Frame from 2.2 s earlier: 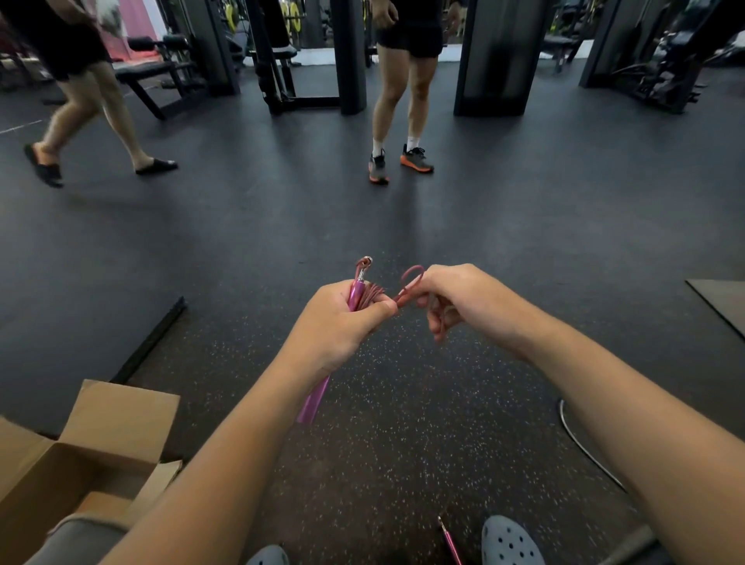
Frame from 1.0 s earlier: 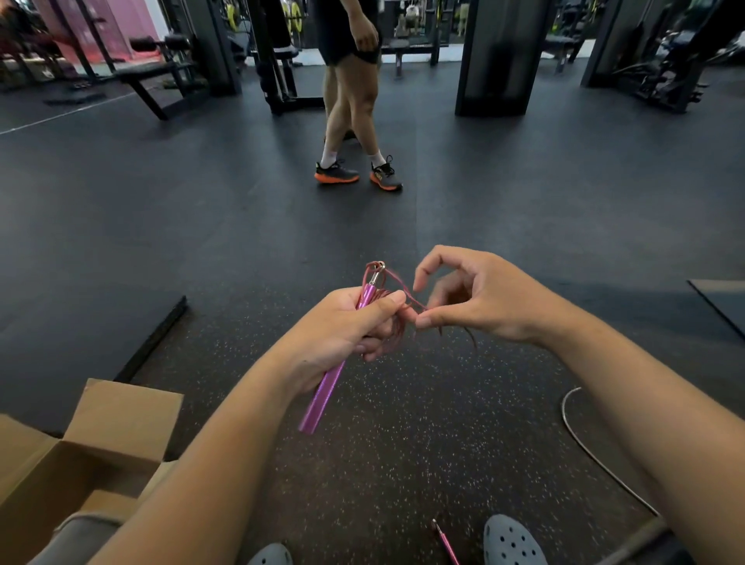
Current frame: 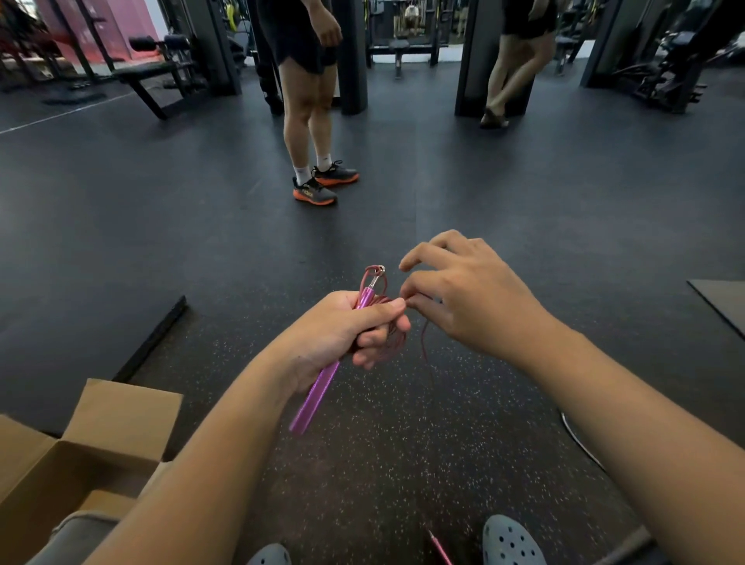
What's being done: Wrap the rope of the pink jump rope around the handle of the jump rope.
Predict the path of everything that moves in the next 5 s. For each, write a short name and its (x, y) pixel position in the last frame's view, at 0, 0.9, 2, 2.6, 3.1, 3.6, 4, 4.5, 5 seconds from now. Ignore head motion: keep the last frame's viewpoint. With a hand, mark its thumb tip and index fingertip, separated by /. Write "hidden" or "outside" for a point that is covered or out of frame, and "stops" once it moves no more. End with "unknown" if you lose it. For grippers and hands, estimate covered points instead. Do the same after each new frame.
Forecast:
pink jump rope: (370, 308) (344, 279) (372, 289) (358, 290) (371, 286) (349, 263) (369, 287) (374, 301) (372, 293)
left hand: (404, 302)/(405, 330) (333, 228)/(353, 221) (398, 283)/(395, 318) (386, 284)/(395, 316) (363, 237)/(390, 259) (364, 247)/(370, 256) (401, 293)/(397, 318) (396, 257)/(421, 284) (385, 252)/(416, 257)
right hand: (408, 299)/(411, 301) (401, 343)/(369, 352) (406, 305)/(431, 276) (438, 255)/(442, 250) (426, 256)/(409, 260) (393, 311)/(368, 310) (416, 274)/(409, 276) (421, 259)/(408, 269) (413, 258)/(409, 261)

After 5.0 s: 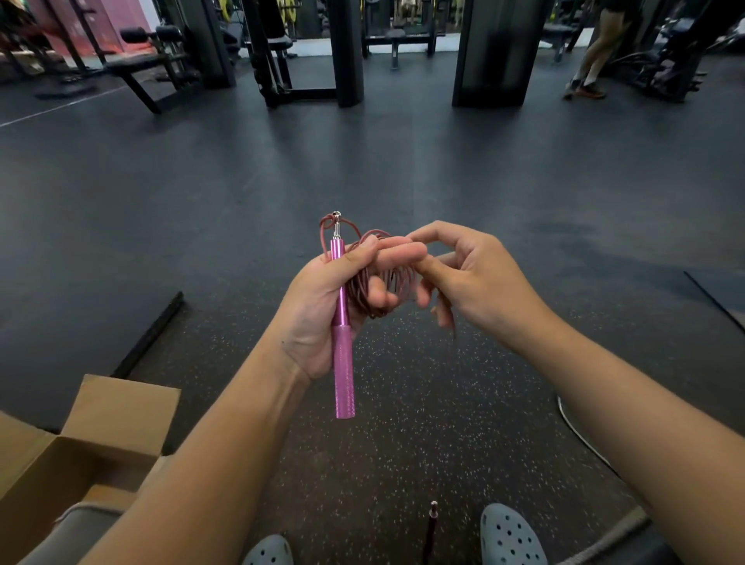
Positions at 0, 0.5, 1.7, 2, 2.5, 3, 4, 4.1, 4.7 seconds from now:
pink jump rope: (365, 284) (364, 262) (369, 284) (372, 301) (387, 279) (362, 263) (397, 297) (398, 298) (376, 292)
left hand: (377, 243)/(410, 247) (362, 210)/(401, 211) (399, 277)/(418, 288) (392, 253)/(411, 285) (377, 231)/(410, 244) (380, 248)/(392, 245) (416, 278)/(422, 308) (419, 271)/(430, 299) (363, 228)/(373, 253)
right hand: (406, 249)/(403, 252) (407, 265)/(407, 265) (421, 259)/(411, 264) (417, 254)/(426, 255) (424, 243)/(441, 283) (382, 328)/(359, 328) (423, 271)/(421, 274) (427, 263)/(420, 267) (407, 260)/(389, 268)

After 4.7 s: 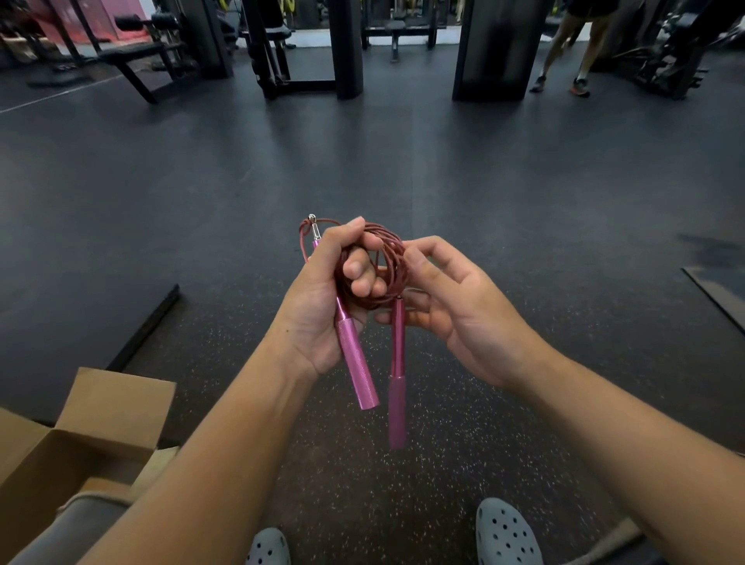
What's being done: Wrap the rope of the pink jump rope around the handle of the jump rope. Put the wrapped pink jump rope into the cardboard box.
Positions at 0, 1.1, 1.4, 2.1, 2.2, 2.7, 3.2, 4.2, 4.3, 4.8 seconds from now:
pink jump rope: (375, 285) (87, 363) outside outside outside (56, 538) (53, 541) stops
left hand: (362, 220)/(373, 246) (100, 338)/(107, 323) outside outside outside (37, 546)/outside (37, 548)/outside (47, 546)/(43, 546) (50, 544)/(41, 547) (56, 544)/(37, 557)
right hand: (407, 253)/(389, 262) (135, 328)/(134, 308) outside outside outside (58, 523)/(46, 515) (56, 526)/(53, 507) (60, 529)/(62, 521) (56, 533)/(63, 523) (66, 535)/(65, 522)

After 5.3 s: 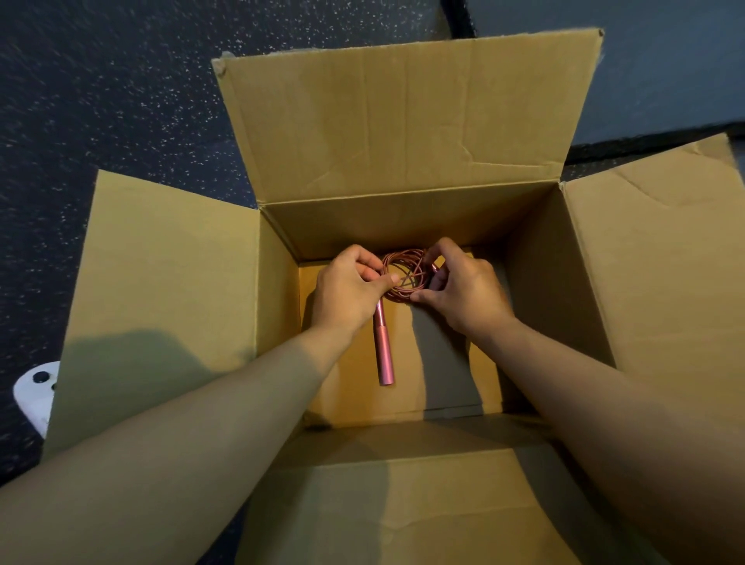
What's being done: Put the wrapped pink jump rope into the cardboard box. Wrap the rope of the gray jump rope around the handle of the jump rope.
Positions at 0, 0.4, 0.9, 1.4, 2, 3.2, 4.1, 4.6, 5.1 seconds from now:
pink jump rope: (404, 282) (405, 277) (405, 282) (474, 374) hidden hidden hidden hidden hidden
left hand: (398, 275)/(382, 269) (404, 283)/(388, 274) (405, 279)/(382, 265) (600, 353)/(588, 337) unknown
right hand: (410, 296)/(426, 266) (406, 296)/(428, 267) (412, 299)/(437, 280) (730, 377)/(708, 361) unknown

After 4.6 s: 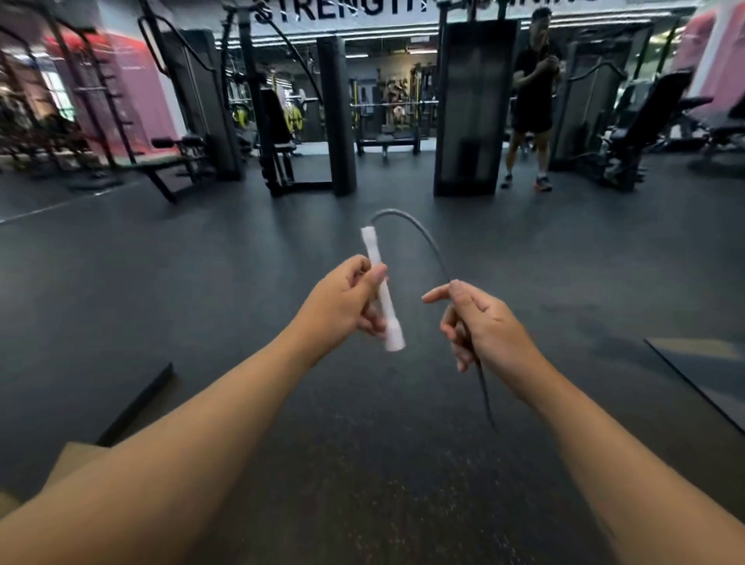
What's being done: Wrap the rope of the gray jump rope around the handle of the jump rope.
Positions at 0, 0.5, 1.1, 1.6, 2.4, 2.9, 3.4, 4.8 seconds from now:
gray jump rope with white handle: (421, 250) (412, 300) (394, 330) (392, 306) (388, 357) (359, 286) (376, 298) (380, 330)
left hand: (383, 268)/(376, 288) (380, 279)/(341, 226) (406, 310)/(392, 337) (353, 272)/(366, 277) (405, 306)/(400, 353) (307, 240)/(327, 267) (334, 274)/(356, 294) (370, 286)/(389, 309)
right hand: (453, 284)/(427, 301) (418, 301)/(402, 313) (411, 307)/(422, 315) (426, 305)/(417, 336) (393, 316)/(398, 352) (437, 323)/(444, 349) (392, 309)/(403, 332) (449, 294)/(441, 336)

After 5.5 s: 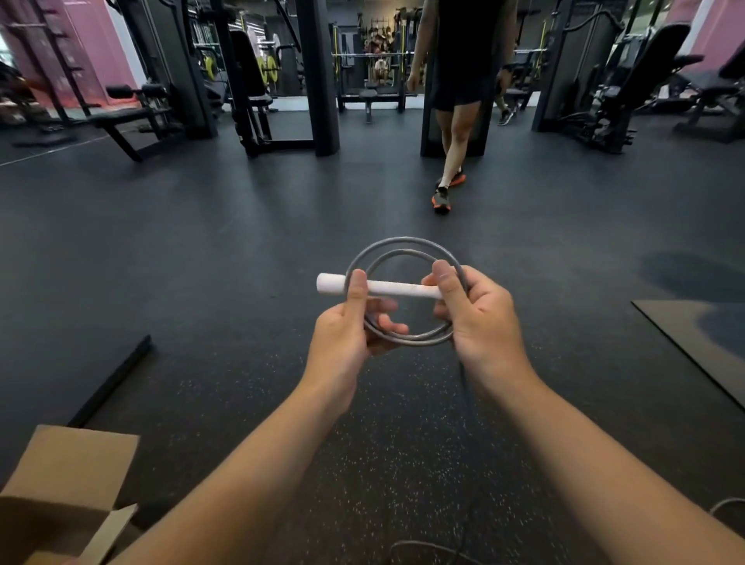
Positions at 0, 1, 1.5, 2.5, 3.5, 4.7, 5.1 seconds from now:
gray jump rope with white handle: (403, 290) (391, 360) (390, 324) (377, 283) (385, 282) (399, 380) (372, 299)
left hand: (362, 271)/(388, 312) (418, 344)/(413, 339) (395, 255)/(394, 295) (347, 257)/(336, 256) (361, 243)/(379, 255) (426, 379)/(409, 370) (361, 243)/(360, 278)
right hand: (439, 263)/(426, 285) (390, 312)/(411, 316) (468, 259)/(447, 294) (401, 297)/(410, 311) (486, 243)/(454, 302) (394, 341)/(408, 327) (458, 294)/(454, 323)

